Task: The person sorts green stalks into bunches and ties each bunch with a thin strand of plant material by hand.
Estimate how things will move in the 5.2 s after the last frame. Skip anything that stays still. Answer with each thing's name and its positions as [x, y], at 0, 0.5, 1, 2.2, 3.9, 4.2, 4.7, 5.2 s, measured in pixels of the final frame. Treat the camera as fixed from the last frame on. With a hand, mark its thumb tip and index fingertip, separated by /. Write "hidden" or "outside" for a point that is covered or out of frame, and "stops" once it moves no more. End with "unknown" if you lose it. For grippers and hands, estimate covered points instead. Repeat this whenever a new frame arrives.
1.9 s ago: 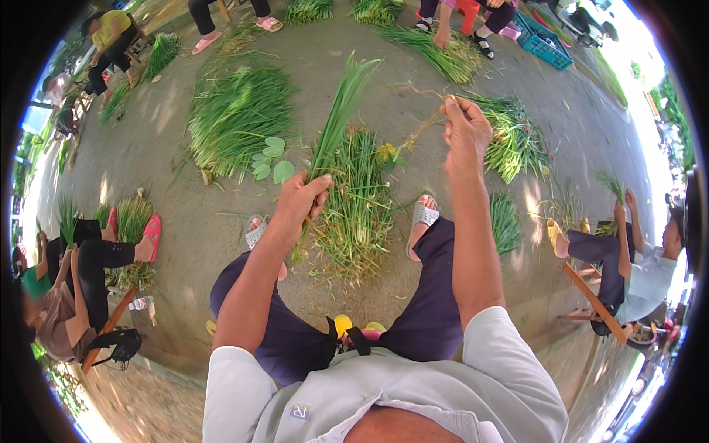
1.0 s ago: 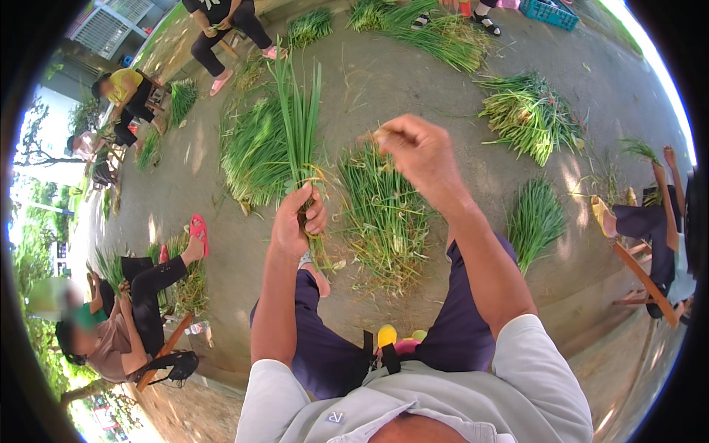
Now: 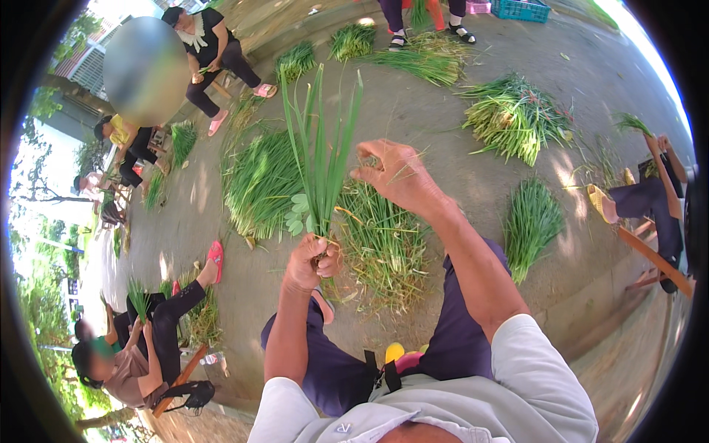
bunch of green stalks: [319, 205] [352, 206] [346, 220] [333, 234] [261, 214] [256, 213] [259, 216] [281, 212]
left hand: [320, 238]/[328, 253] [343, 248]/[348, 263] [335, 256]/[340, 275] [326, 272]/[326, 289] [271, 224]/[284, 232] [267, 223]/[281, 230] [271, 224]/[284, 231] [294, 228]/[304, 237]
right hand: [360, 173]/[365, 151] [369, 157]/[364, 153] [382, 134]/[381, 136] [377, 128]/[372, 132] [338, 270]/[330, 264] [331, 270]/[329, 265] [313, 217]/[318, 213] [311, 196]/[316, 200]

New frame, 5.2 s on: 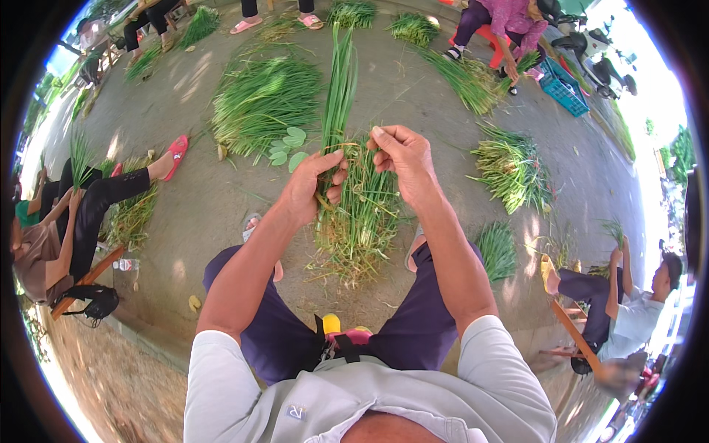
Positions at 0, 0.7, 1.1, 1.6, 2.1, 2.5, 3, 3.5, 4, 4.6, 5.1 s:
bunch of green stalks: [335, 127] [317, 121] [321, 120] [320, 120] [337, 131] [333, 139] [321, 133] [318, 126] [311, 123] [301, 128] [302, 125]
left hand: [340, 150]/[341, 165] [328, 137]/[332, 149] [333, 132]/[339, 144] [331, 132]/[336, 144] [346, 143]/[348, 155] [343, 148]/[345, 160] [332, 142]/[335, 154] [329, 137]/[333, 148] [325, 131]/[331, 139] [317, 131]/[323, 136] [321, 134]/[326, 139]
right hand: [379, 129]/[374, 136] [420, 150]/[420, 153] [397, 176]/[395, 171] [393, 159]/[390, 153] [367, 150]/[372, 143] [375, 142]/[377, 141] [414, 132]/[420, 135] [401, 162]/[388, 157] [339, 187]/[338, 172] [331, 185]/[336, 177] [346, 169]/[351, 170]

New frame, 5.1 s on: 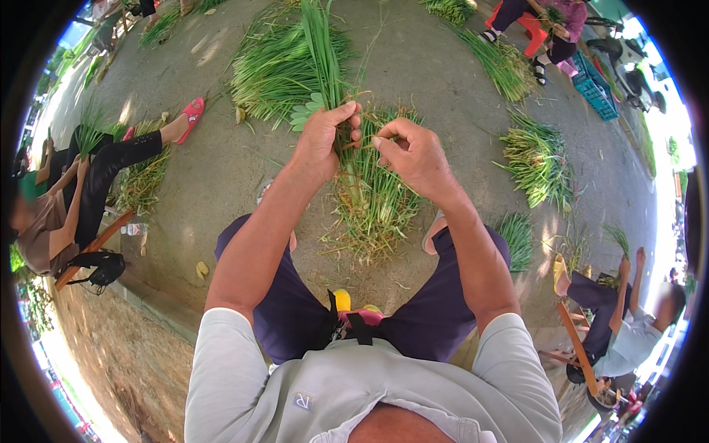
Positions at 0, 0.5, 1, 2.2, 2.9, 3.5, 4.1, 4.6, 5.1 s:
bunch of green stalks: [331, 91] [336, 93] [337, 92] [327, 100] [343, 78] [360, 79] [359, 78] [326, 72] [337, 78]
thin withered yellow strand: [366, 142] [409, 111] [444, 106] hidden hidden hidden hidden hidden hidden
left hand: [352, 102]/[357, 108] [356, 103]/[361, 109] [354, 102]/[360, 109] [347, 113]/[351, 122] [365, 102]/[366, 111] [382, 102]/[385, 108] [387, 92]/[387, 97] [351, 72]/[357, 73] [361, 78]/[370, 78]
right hand: [378, 143]/[383, 145] [421, 108]/[414, 113] [458, 102]/[450, 106] [475, 100]/[471, 103] [418, 131]/[423, 130] [388, 131]/[385, 136] [382, 134]/[377, 154] [412, 125]/[384, 151] [414, 124]/[388, 142]

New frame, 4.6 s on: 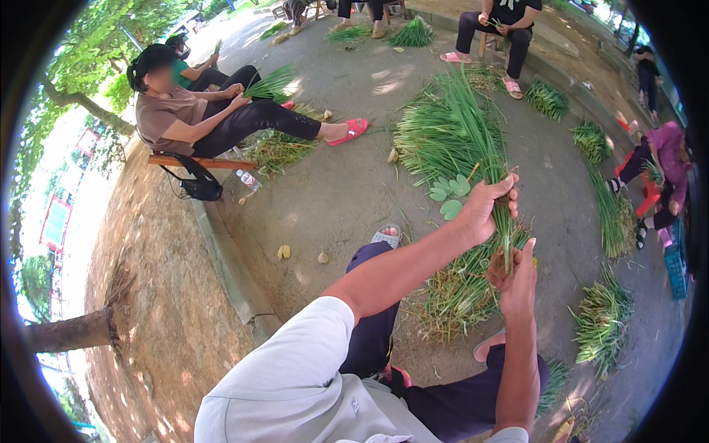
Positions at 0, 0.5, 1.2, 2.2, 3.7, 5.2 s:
bunch of green stalks: [494, 168] [498, 177] [503, 181] [491, 186] [497, 194] [512, 211]
left hand: [512, 178]/[514, 181] [517, 186]/[520, 189] [523, 193]/[523, 199] [508, 177]/[511, 201] [516, 206]/[518, 220] [530, 217]/[527, 231]
right hand: [532, 240]/[503, 250] [533, 240]/[509, 245] [515, 235]/[503, 250] [499, 244]/[487, 261] [529, 238]/[521, 247] [546, 241]/[542, 244]

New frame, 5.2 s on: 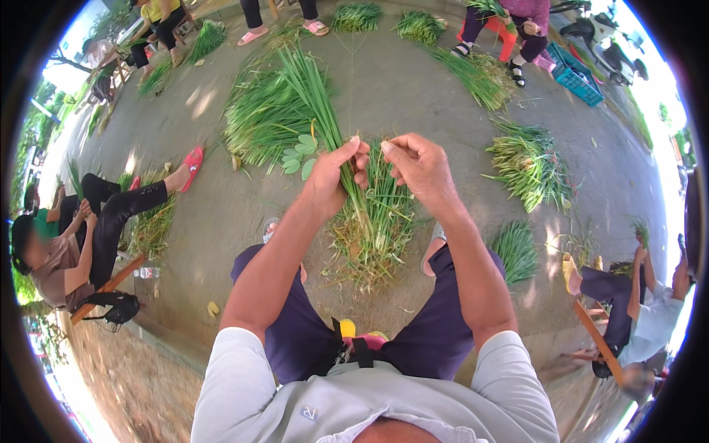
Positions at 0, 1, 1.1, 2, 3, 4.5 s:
bunch of green stalks: [335, 144] [357, 148] [356, 149] [351, 150] [346, 154] [342, 154]
left hand: [356, 137]/[364, 150] [381, 166]/[382, 177] [380, 166]/[381, 178] [374, 166]/[379, 178] [371, 166]/[377, 178] [365, 162]/[375, 171]
right hand: [386, 147]/[387, 151] [382, 152]/[383, 160] [382, 153]/[382, 158] [389, 145]/[387, 149] [388, 144]/[387, 148] [408, 132]/[400, 146]

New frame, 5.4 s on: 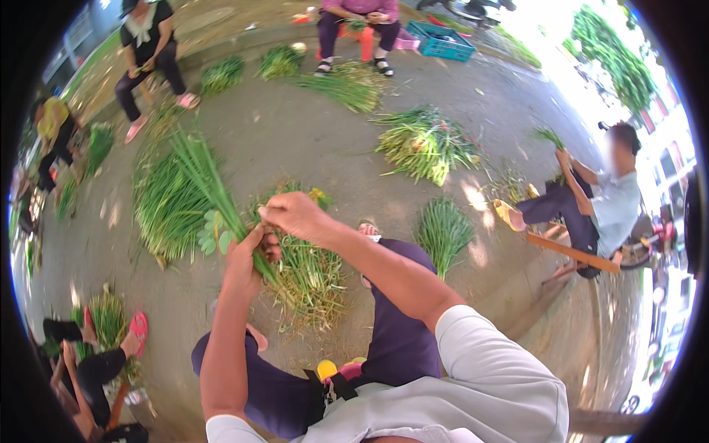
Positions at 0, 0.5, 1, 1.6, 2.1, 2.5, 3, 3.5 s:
bunch of green stalks: [230, 217] [239, 227] [236, 228] [223, 230] [217, 236] [217, 236] [216, 235] [206, 234]
left hand: [260, 226]/[268, 228] [260, 226]/[265, 227] [255, 226]/[260, 229] [244, 230]/[251, 231] [239, 233]/[246, 235] [237, 235]/[242, 239] [235, 234]/[240, 238] [224, 231]/[231, 233]
right hand: [262, 212]/[271, 224] [268, 187]/[275, 206] [257, 222]/[268, 224] [261, 195]/[265, 209] [289, 163]/[284, 178] [302, 154]/[298, 170] [277, 204]/[292, 210] [299, 222]/[299, 218]

